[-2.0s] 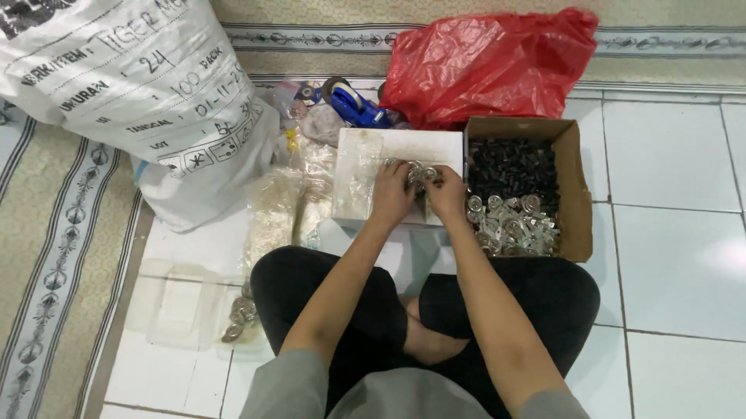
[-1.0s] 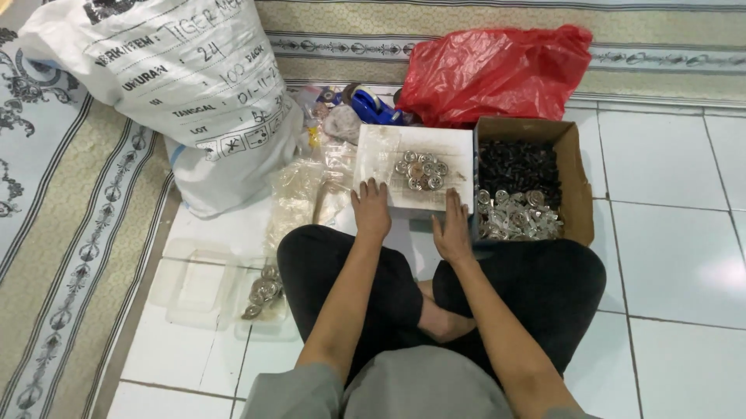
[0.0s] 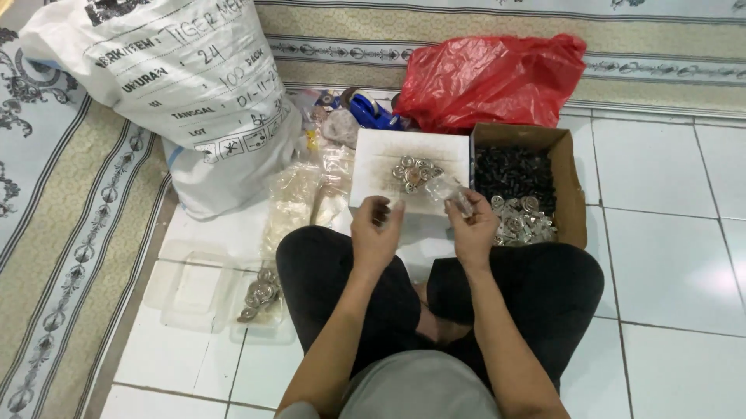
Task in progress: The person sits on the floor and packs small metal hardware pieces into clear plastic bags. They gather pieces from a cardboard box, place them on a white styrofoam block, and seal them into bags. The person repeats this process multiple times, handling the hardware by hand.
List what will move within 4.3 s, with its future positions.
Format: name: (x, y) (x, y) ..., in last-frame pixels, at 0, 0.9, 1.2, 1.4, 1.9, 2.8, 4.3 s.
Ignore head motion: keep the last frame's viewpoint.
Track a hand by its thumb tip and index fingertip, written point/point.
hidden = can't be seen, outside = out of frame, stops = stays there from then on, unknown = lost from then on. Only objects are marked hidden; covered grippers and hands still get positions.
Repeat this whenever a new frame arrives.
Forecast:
small clear plastic bag: (445, 192) (416, 203) (416, 202) (424, 186) (427, 170) (427, 190) (421, 177)
left hand: (403, 204)/(391, 202) (400, 194)/(404, 198) (412, 191)/(410, 185) (422, 201)/(412, 170) (416, 200)/(411, 190) (427, 211)/(420, 197) (407, 191)/(402, 185)
right hand: (447, 202)/(461, 191) (429, 193)/(427, 189) (435, 196)/(424, 177) (420, 207)/(433, 167) (439, 196)/(436, 188) (428, 208)/(429, 198) (434, 177)/(458, 154)

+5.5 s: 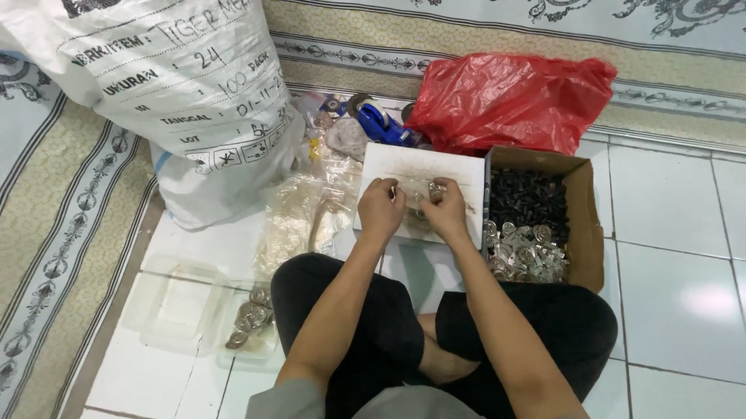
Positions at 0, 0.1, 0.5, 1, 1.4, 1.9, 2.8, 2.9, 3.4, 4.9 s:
bunch of round silver metal pieces: (429, 193) (427, 200) (423, 195) (432, 199) (438, 197) (418, 202) (427, 208) (427, 209) (424, 193) (427, 214)
left hand: (396, 187)/(397, 183) (397, 187)/(398, 178) (383, 182)/(384, 172) (390, 181)/(390, 176) (392, 181)/(393, 176) (394, 185)/(399, 182) (393, 178)/(399, 176) (398, 188)/(398, 179) (387, 179)/(389, 176) (384, 173)/(389, 177)
right hand: (421, 203)/(436, 182) (420, 186)/(435, 175) (415, 216)/(434, 176) (433, 195)/(437, 175) (442, 183)/(448, 173) (413, 188)/(405, 178) (415, 189)/(414, 174) (415, 185)/(411, 175) (423, 201)/(432, 166) (402, 187)/(404, 177)

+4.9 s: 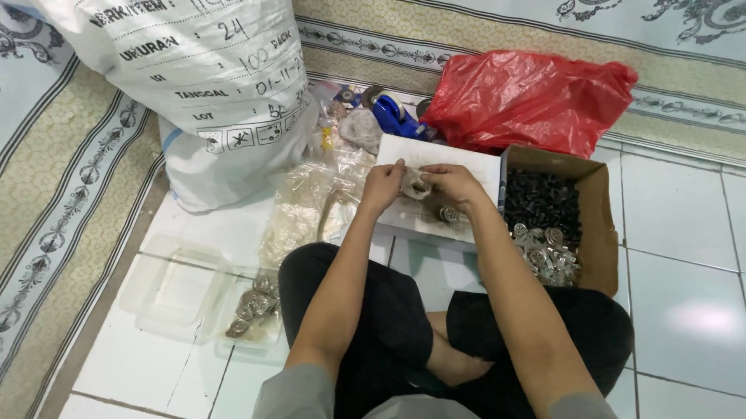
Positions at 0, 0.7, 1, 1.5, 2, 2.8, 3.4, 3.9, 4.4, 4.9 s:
bunch of round silver metal pieces: (441, 208) (435, 200) (433, 197) (429, 191) (421, 185) (437, 188) (440, 197) (438, 196) (438, 195) (427, 193)
right hand: (418, 180)/(419, 170) (423, 167)/(422, 156) (429, 176)/(439, 157) (443, 205)/(445, 207) (424, 164)/(417, 156) (431, 188)/(439, 175) (441, 204)/(441, 193) (442, 201)/(439, 192) (440, 201)/(437, 190) (424, 166)/(419, 157)

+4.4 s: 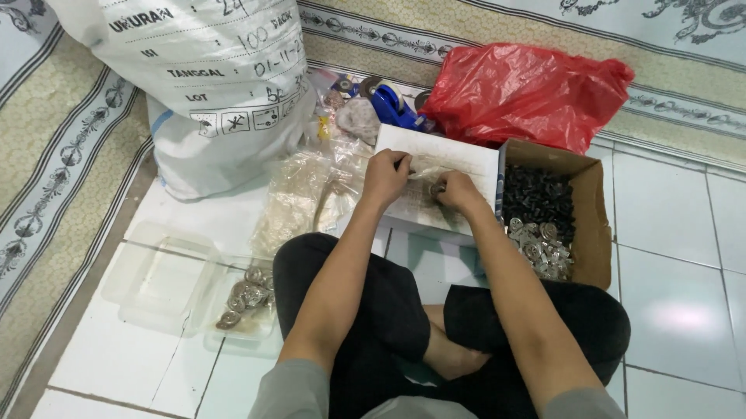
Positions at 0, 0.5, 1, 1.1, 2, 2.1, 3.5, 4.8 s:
small clear plastic bag: (427, 178) (423, 179) (427, 178) (427, 177) (426, 179) (426, 180) (430, 185) (447, 187)
left hand: (408, 158)/(409, 157) (409, 155)/(409, 156) (409, 156)/(409, 156) (408, 155)/(409, 155) (408, 158)/(410, 158) (409, 158)/(410, 158) (426, 178)/(426, 167) (448, 170)/(450, 165)
right hand: (437, 196)/(435, 185) (426, 158)/(421, 149) (436, 194)/(438, 178) (434, 193)/(436, 180) (434, 197)/(440, 185) (435, 200)/(442, 186) (436, 168)/(441, 163) (454, 177)/(457, 174)

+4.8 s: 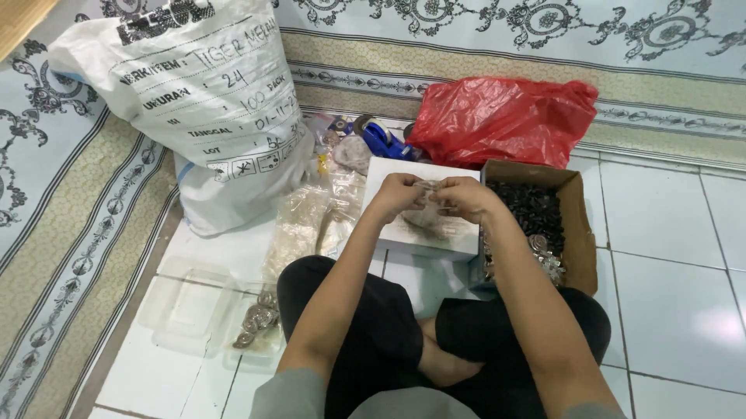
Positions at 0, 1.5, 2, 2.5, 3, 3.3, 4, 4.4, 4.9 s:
bunch of round silver metal pieces: (423, 214) (415, 210) (420, 206) (421, 205) (419, 199) stops
left hand: (423, 191)/(427, 186) (414, 184)/(411, 180) (415, 202)/(418, 195) (419, 209)/(422, 197) (421, 214)/(427, 196) (413, 206)/(411, 197) (419, 215)/(422, 187) (424, 214)/(425, 192) (408, 238)/(408, 235)
right hand: (429, 196)/(432, 194) (432, 243)/(419, 231) (430, 243)/(419, 226) (429, 242)/(421, 226) (429, 237)/(421, 223) (432, 239)/(425, 220) (431, 240)/(424, 221) (431, 239)/(424, 221) (435, 237)/(435, 228)

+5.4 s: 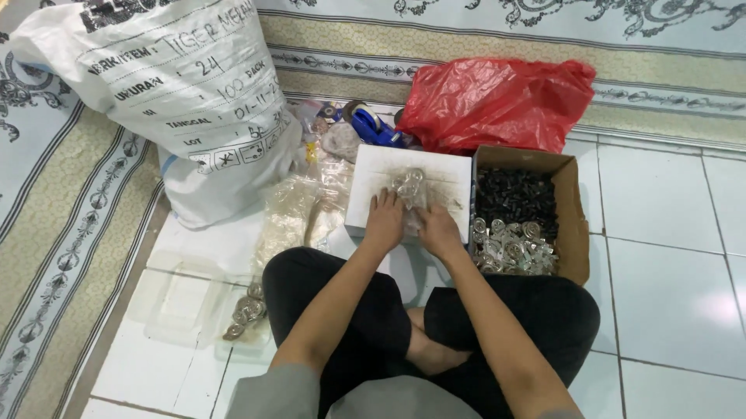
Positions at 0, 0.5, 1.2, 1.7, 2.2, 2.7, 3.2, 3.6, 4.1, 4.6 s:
small clear plastic bag: (411, 201) (410, 196) (408, 200) (410, 195) (410, 192) (411, 193) (409, 189) (407, 185) stops
left hand: (395, 221)/(400, 203) (399, 229)/(403, 203) (405, 243)/(405, 230) (397, 213)/(395, 208) (403, 210)/(403, 206) (403, 201)/(398, 201) (428, 227)/(421, 200) stops
right hand: (421, 225)/(411, 208) (424, 228)/(412, 217) (426, 237)/(418, 231) (418, 218)/(421, 211) (420, 212)/(424, 198) (424, 199)/(429, 190) (428, 189)/(433, 181) (395, 131)/(396, 126) (387, 127)/(393, 129) (395, 129)/(398, 131)

